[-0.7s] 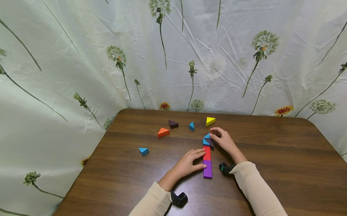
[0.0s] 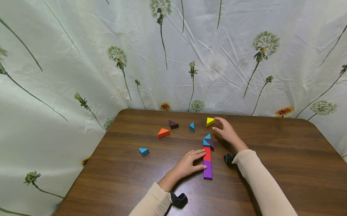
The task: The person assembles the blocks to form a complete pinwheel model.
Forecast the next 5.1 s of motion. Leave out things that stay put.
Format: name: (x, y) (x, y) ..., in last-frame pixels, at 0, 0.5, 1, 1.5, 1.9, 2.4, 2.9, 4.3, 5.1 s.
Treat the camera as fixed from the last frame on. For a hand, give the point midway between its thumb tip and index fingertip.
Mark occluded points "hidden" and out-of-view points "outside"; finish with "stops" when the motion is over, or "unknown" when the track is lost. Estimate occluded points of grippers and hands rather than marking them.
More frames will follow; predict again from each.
yellow triangular block: (210, 121) (210, 121) (210, 121) (209, 123) (209, 125) (208, 126) (206, 129) (205, 133) (205, 133)
right hand: (213, 123) (211, 121) (210, 122) (209, 123) (208, 125) (207, 125) (206, 127) (203, 132) (204, 132)

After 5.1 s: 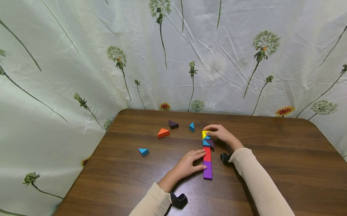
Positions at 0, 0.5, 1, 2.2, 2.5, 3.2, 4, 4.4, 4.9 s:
left hand: (206, 161) (206, 161) (206, 161) (206, 160) (203, 155) (192, 131) (191, 128) stops
right hand: (204, 132) (206, 127) (213, 131) (208, 163) stops

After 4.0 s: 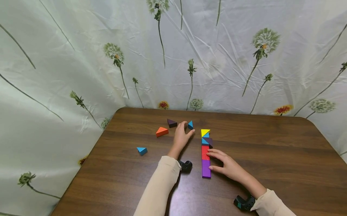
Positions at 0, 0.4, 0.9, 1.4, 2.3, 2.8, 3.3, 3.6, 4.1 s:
small blue triangular block: (191, 125) (191, 124) (192, 125) (195, 131) (198, 133) stops
left hand: (190, 127) (191, 126) (191, 127) (195, 133) (196, 135) (198, 135) (198, 134) (197, 134) (185, 126)

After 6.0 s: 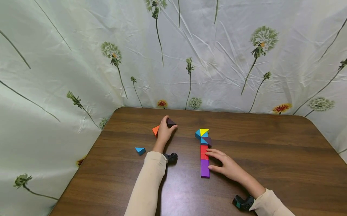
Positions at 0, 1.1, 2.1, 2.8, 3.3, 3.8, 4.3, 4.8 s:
dark purple triangular block: (171, 123) (182, 130) (189, 135) (192, 134) stops
left hand: (171, 121) (181, 128) (187, 134) (191, 133) (192, 134) (192, 134) (186, 129) (172, 126)

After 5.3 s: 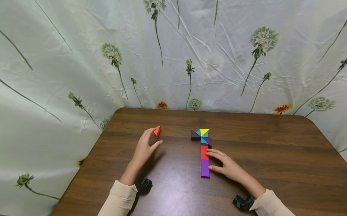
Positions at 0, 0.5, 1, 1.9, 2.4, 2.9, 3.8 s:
small blue triangular block: (141, 151) (141, 151) (141, 150) (155, 141) (173, 137) (188, 139) (191, 143)
left hand: (157, 135) (144, 144) (140, 151) (155, 143) (173, 139) (187, 141) (188, 145)

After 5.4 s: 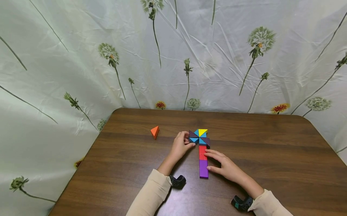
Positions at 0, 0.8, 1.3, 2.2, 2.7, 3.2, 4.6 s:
orange triangular block: (155, 132) (155, 132) (155, 132) (155, 132) (155, 132) (155, 132) (169, 129)
left hand: (191, 140) (191, 139) (192, 140) (180, 133) (159, 129) (154, 131) (169, 132)

